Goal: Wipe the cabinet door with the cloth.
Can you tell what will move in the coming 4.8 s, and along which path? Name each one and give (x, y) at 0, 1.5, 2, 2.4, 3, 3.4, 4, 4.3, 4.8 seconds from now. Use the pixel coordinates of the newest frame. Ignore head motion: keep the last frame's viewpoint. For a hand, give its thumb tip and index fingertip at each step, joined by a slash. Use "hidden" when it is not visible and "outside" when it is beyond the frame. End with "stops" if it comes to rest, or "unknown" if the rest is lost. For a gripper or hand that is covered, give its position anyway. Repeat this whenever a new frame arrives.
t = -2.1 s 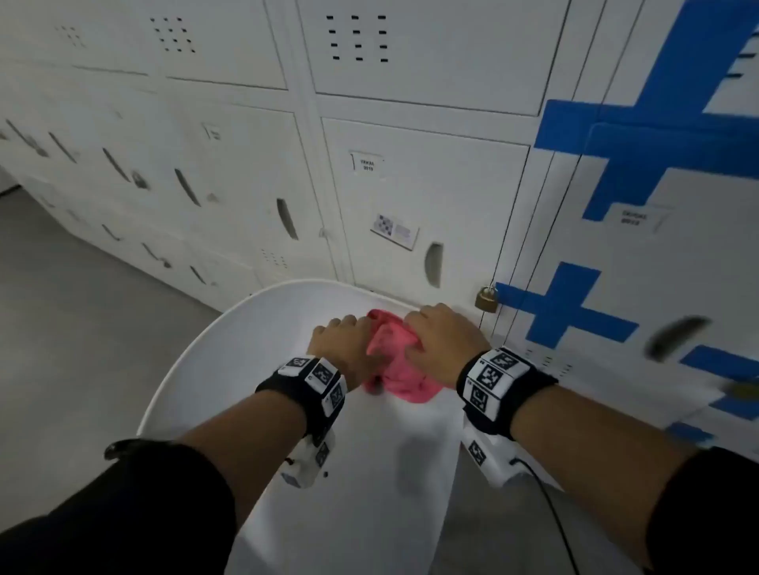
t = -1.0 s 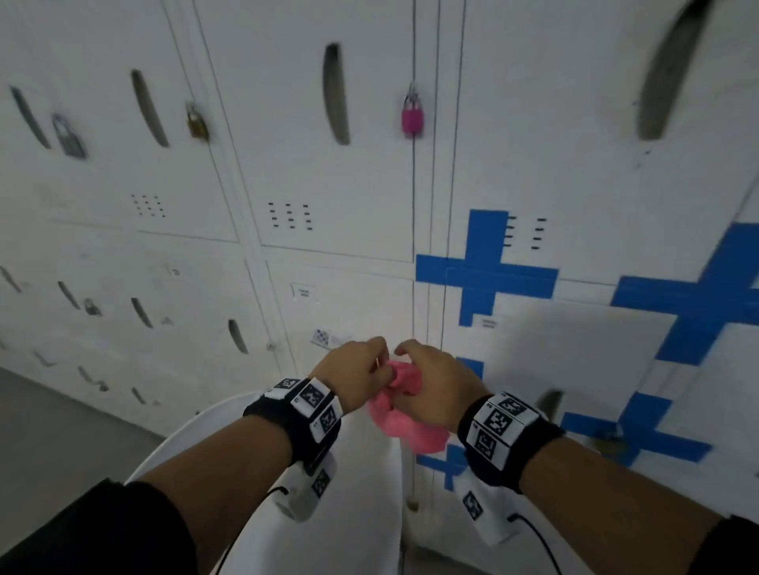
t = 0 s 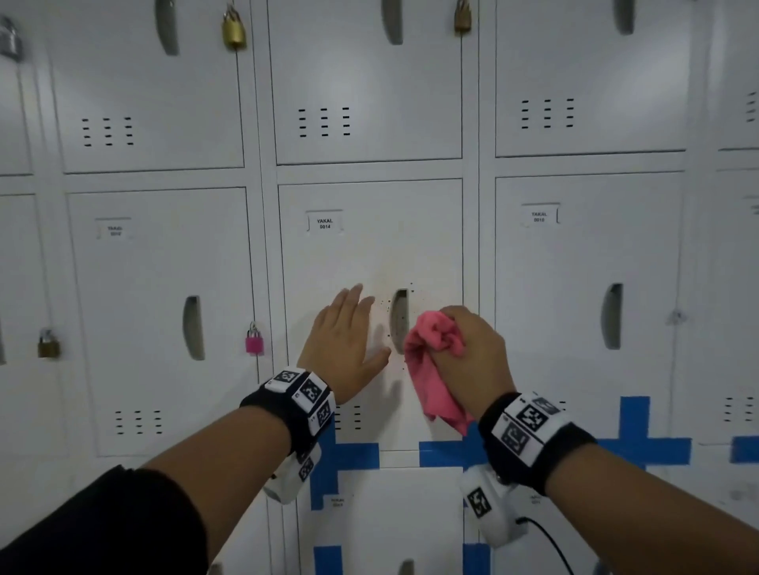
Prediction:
pink cloth: (432, 362) (411, 280) (380, 298) (395, 300) (412, 313) (415, 335) (423, 352) (408, 319) (394, 349)
left hand: (387, 346)/(369, 296) (376, 345)/(330, 276) (377, 347)/(333, 276) (375, 347)/(333, 276) (375, 347)/(334, 276) (373, 345)/(335, 275) (371, 344)/(334, 276) (361, 334)/(335, 278) (347, 330)/(337, 280)
right hand: (439, 341)/(430, 334) (420, 293)/(421, 261) (381, 318)/(368, 275) (398, 316)/(384, 310) (421, 337)/(407, 301) (421, 355)/(413, 320) (429, 388)/(427, 333) (408, 339)/(413, 305) (381, 379)/(359, 363)

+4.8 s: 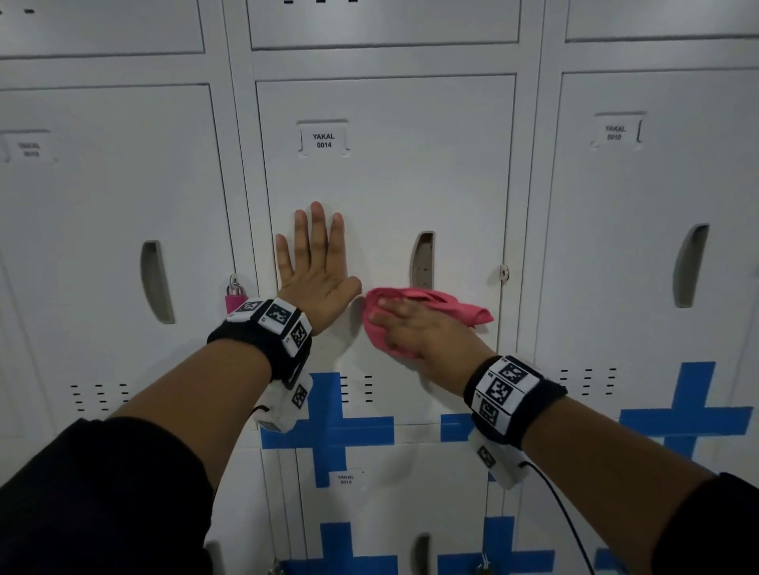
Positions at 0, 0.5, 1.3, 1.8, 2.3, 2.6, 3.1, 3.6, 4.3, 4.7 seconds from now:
pink cloth: (415, 308) (444, 269) (430, 306) (403, 283) (416, 338) (454, 254) (440, 320) (424, 257) (410, 368) (423, 249)
right hand: (399, 345)/(371, 326) (448, 295)/(424, 275) (409, 318)/(414, 292) (418, 293)/(419, 275) (418, 330)/(427, 313) (468, 257)/(473, 219) (441, 363)/(435, 316) (427, 281)/(431, 231) (425, 407)/(404, 401) (429, 284)/(424, 242)

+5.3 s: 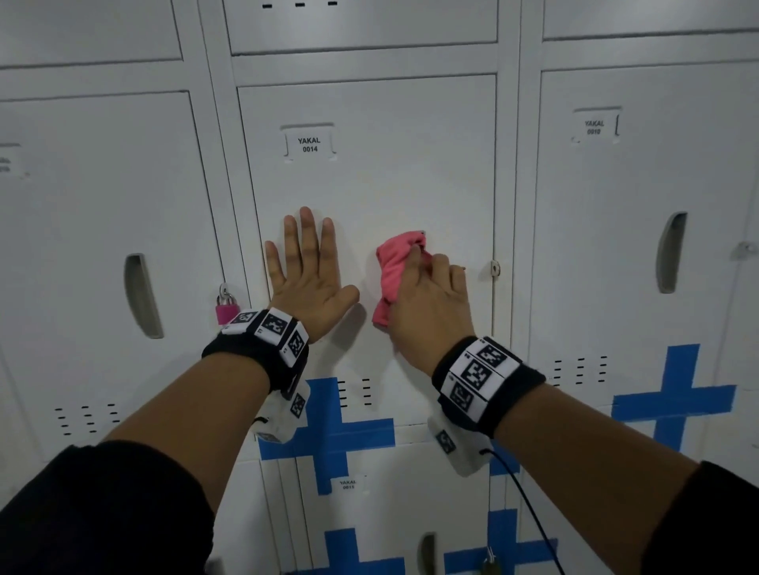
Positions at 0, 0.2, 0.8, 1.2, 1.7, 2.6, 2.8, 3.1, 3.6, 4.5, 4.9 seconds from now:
pink cloth: (396, 270) (394, 272) (395, 323) (392, 283) (393, 331) (383, 276) (387, 317) (390, 340) (381, 277) (409, 298) (414, 293)
right hand: (398, 303)/(423, 256) (397, 311)/(421, 279) (396, 302)/(409, 302) (402, 293)/(417, 256) (407, 337)/(410, 301) (396, 269)/(406, 272) (396, 323)/(410, 294) (401, 338)/(406, 311) (394, 281)/(407, 250) (433, 292)/(417, 268) (432, 322)/(420, 292)

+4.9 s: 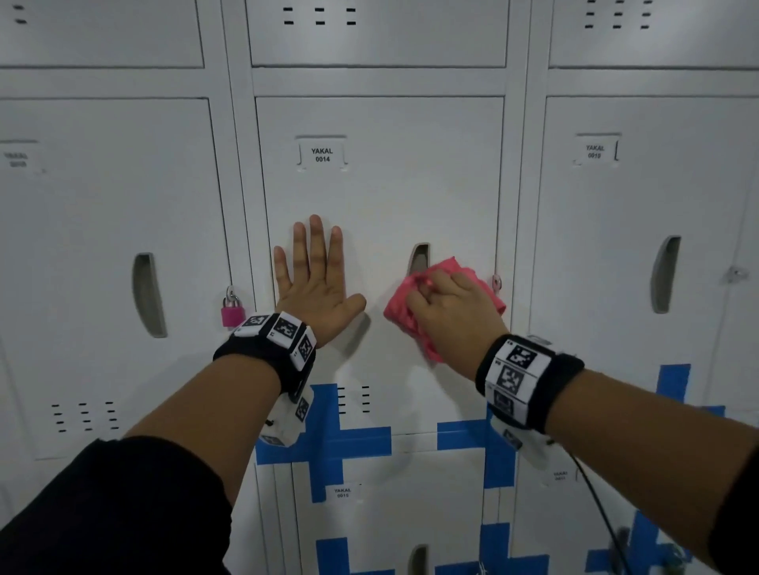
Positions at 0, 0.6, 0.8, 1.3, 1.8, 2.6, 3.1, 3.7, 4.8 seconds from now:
pink cloth: (417, 303) (426, 269) (420, 284) (425, 241) (406, 326) (442, 257) (426, 345) (379, 259) (424, 245)
right hand: (434, 332)/(423, 302) (449, 285)/(443, 282) (435, 304)/(426, 277) (450, 233)/(440, 222) (398, 365)/(375, 335) (426, 288)/(442, 249) (422, 379)/(415, 343) (372, 308)/(369, 255) (428, 277)/(434, 236)

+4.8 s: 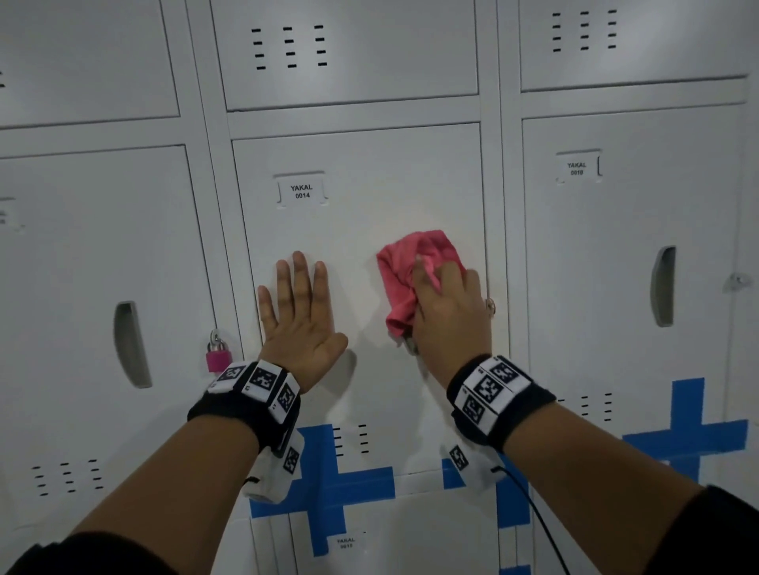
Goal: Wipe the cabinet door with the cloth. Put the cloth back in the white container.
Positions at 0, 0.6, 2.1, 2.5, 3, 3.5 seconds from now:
pink cloth: (413, 273) (415, 360) (419, 345) (373, 407) outside outside
left hand: (340, 340)/(322, 266) (340, 338)/(321, 265) (317, 388)/(304, 327) (299, 475)/(291, 419) outside outside
right hand: (419, 306)/(422, 263) (429, 383)/(421, 349) (406, 355)/(421, 353) (386, 405)/(384, 389) outside outside

